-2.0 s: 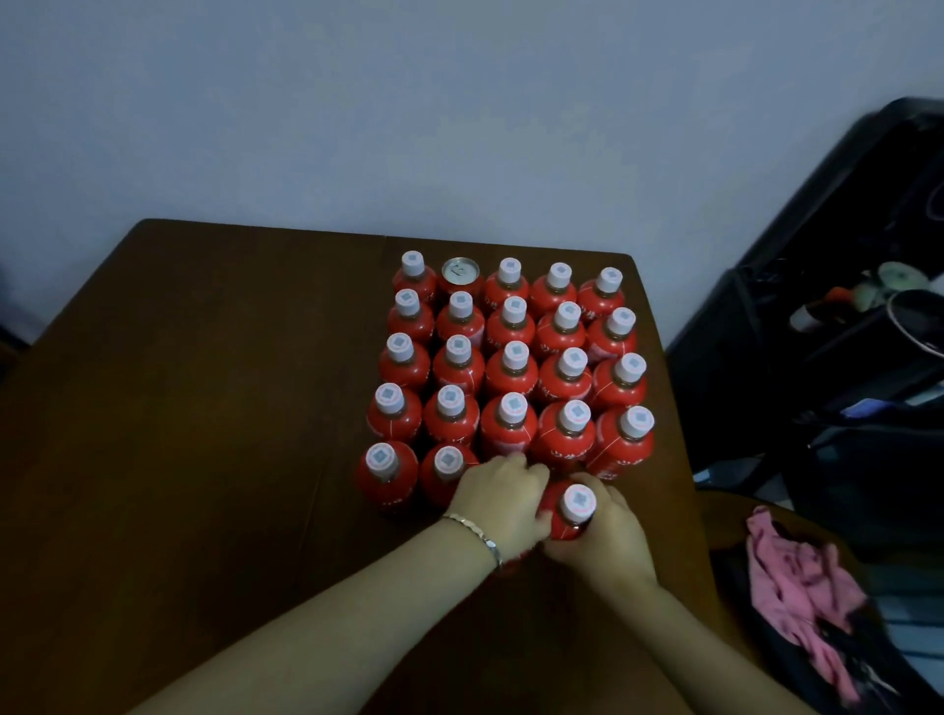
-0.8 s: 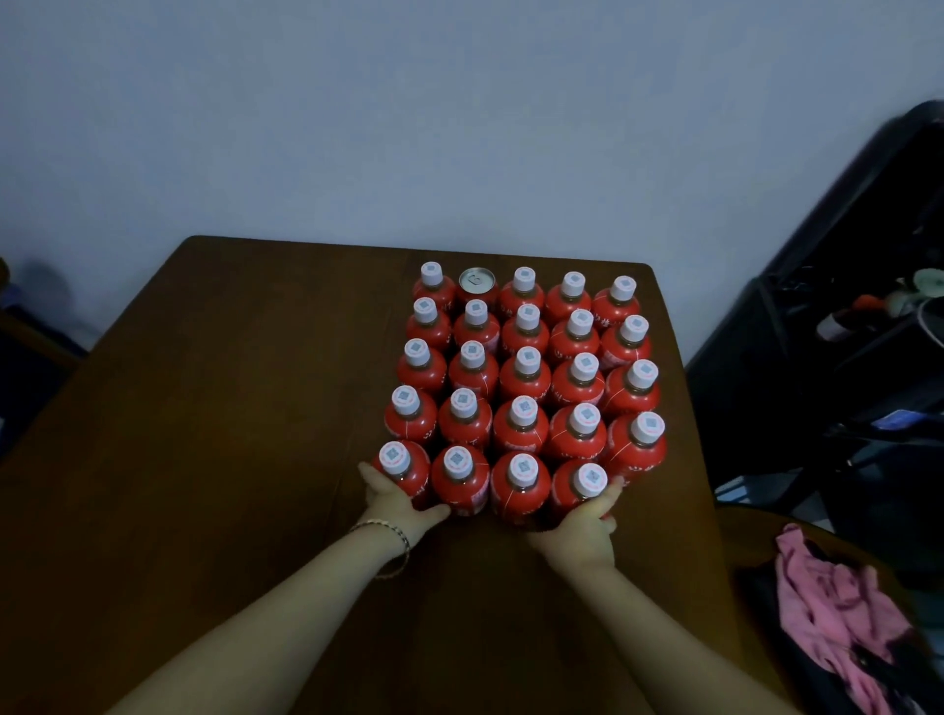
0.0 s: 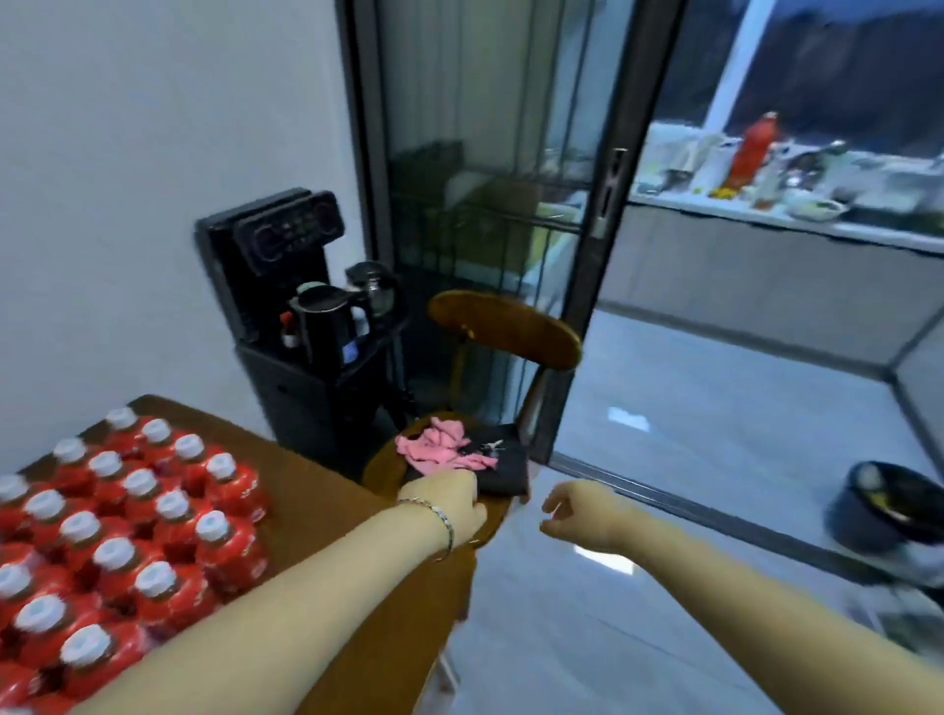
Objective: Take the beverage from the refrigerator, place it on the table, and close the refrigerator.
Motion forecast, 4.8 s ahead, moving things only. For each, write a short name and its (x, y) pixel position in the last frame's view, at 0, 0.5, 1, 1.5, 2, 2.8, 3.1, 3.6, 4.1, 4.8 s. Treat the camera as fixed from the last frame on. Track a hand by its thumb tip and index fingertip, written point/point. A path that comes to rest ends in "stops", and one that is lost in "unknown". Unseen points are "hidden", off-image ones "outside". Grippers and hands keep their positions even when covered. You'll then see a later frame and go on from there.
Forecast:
left hand: (484, 494)/(475, 496) outside unknown
right hand: (539, 527)/(543, 515) outside unknown

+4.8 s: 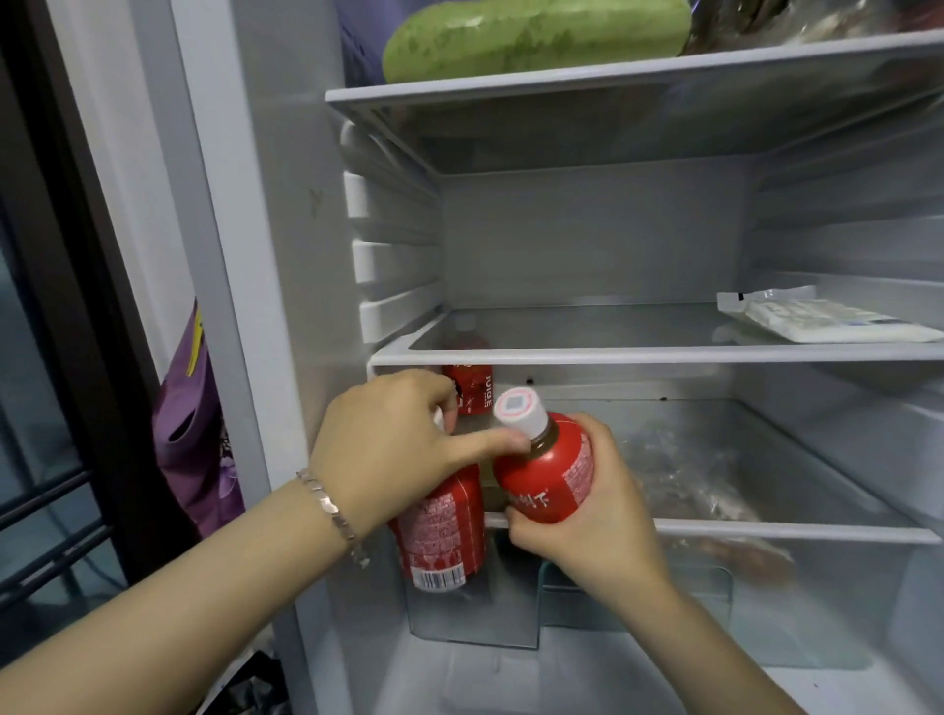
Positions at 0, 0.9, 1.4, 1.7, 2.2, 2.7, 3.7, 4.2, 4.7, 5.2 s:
red juice bottle with white cap: (440, 523) (363, 631) (362, 629) (358, 646) (351, 653) outside hidden hidden hidden hidden
red juice bottle with white cap: (544, 461) (482, 548) (475, 541) (473, 559) (473, 564) (457, 607) hidden hidden hidden hidden
red juice bottle with white cap: (468, 377) (468, 377) (460, 377) (501, 436) (543, 476) (543, 585) hidden hidden hidden hidden
left hand: (532, 444)/(442, 429) (497, 472)/(421, 482) (495, 470)/(420, 474) (496, 478)/(416, 484) (497, 487)/(419, 490) (475, 530)/(397, 544) unknown
right hand: (499, 522)/(541, 427) (441, 417)/(464, 413) (437, 410)/(481, 386) (464, 494)/(512, 435) (524, 401)/(542, 412) (498, 441)/(542, 460) unknown

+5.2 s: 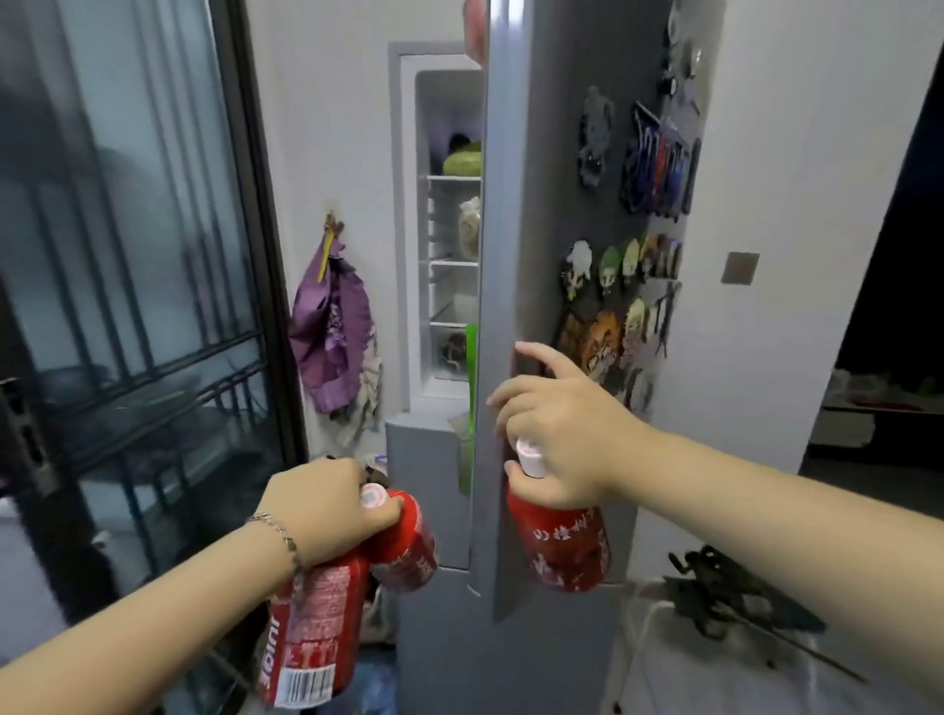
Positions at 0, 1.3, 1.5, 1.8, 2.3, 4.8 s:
red juice bottle with white cap: (311, 622) (259, 399) (252, 411) (236, 456) outside hidden
red juice bottle with white cap: (398, 540) (306, 375) (301, 383) (281, 410) outside hidden
red juice bottle with white cap: (558, 528) (391, 368) (372, 374) (332, 393) (206, 672) hidden
grey refrigerator door with magnets: (575, 280) (419, 228) (405, 235) (405, 235) hidden hidden
left hand: (412, 485)/(362, 504) (310, 352)/(287, 358) (307, 359)/(279, 362) (278, 383)/(248, 395) outside unknown
right hand: (512, 463)/(535, 465) (360, 329)/(374, 320) (346, 332)/(360, 325) (296, 353)/(307, 351) (102, 670)/(88, 651) unknown

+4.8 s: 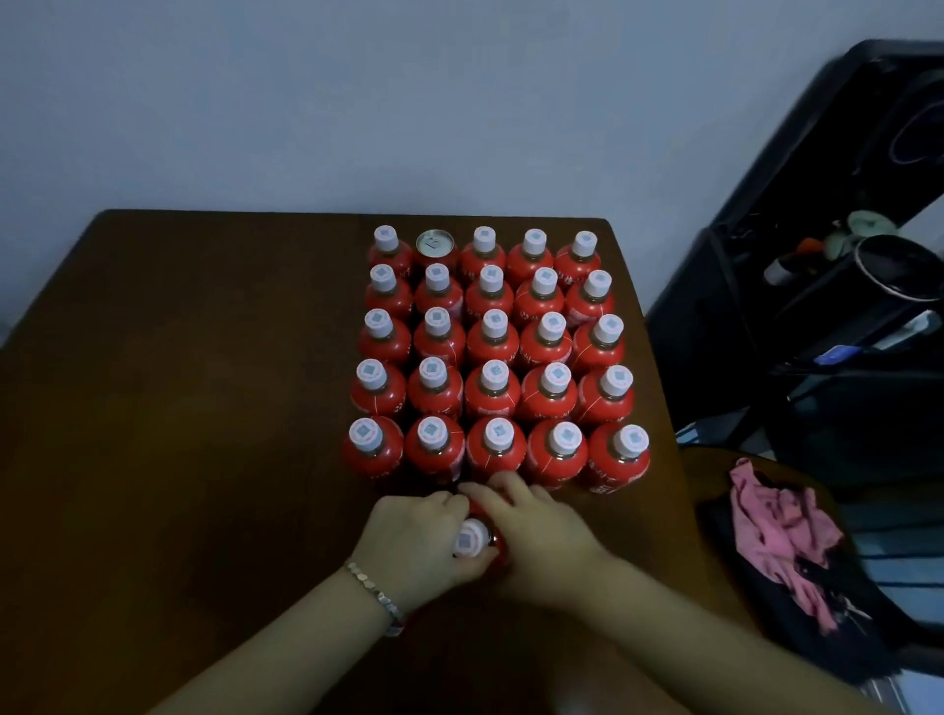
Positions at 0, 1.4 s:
red juice bottle with white cap: (479, 540) (435, 512)
left hand: (500, 564)/(463, 547) (390, 549)/(346, 522)
right hand: (485, 570)/(464, 473) (472, 563)/(477, 532)

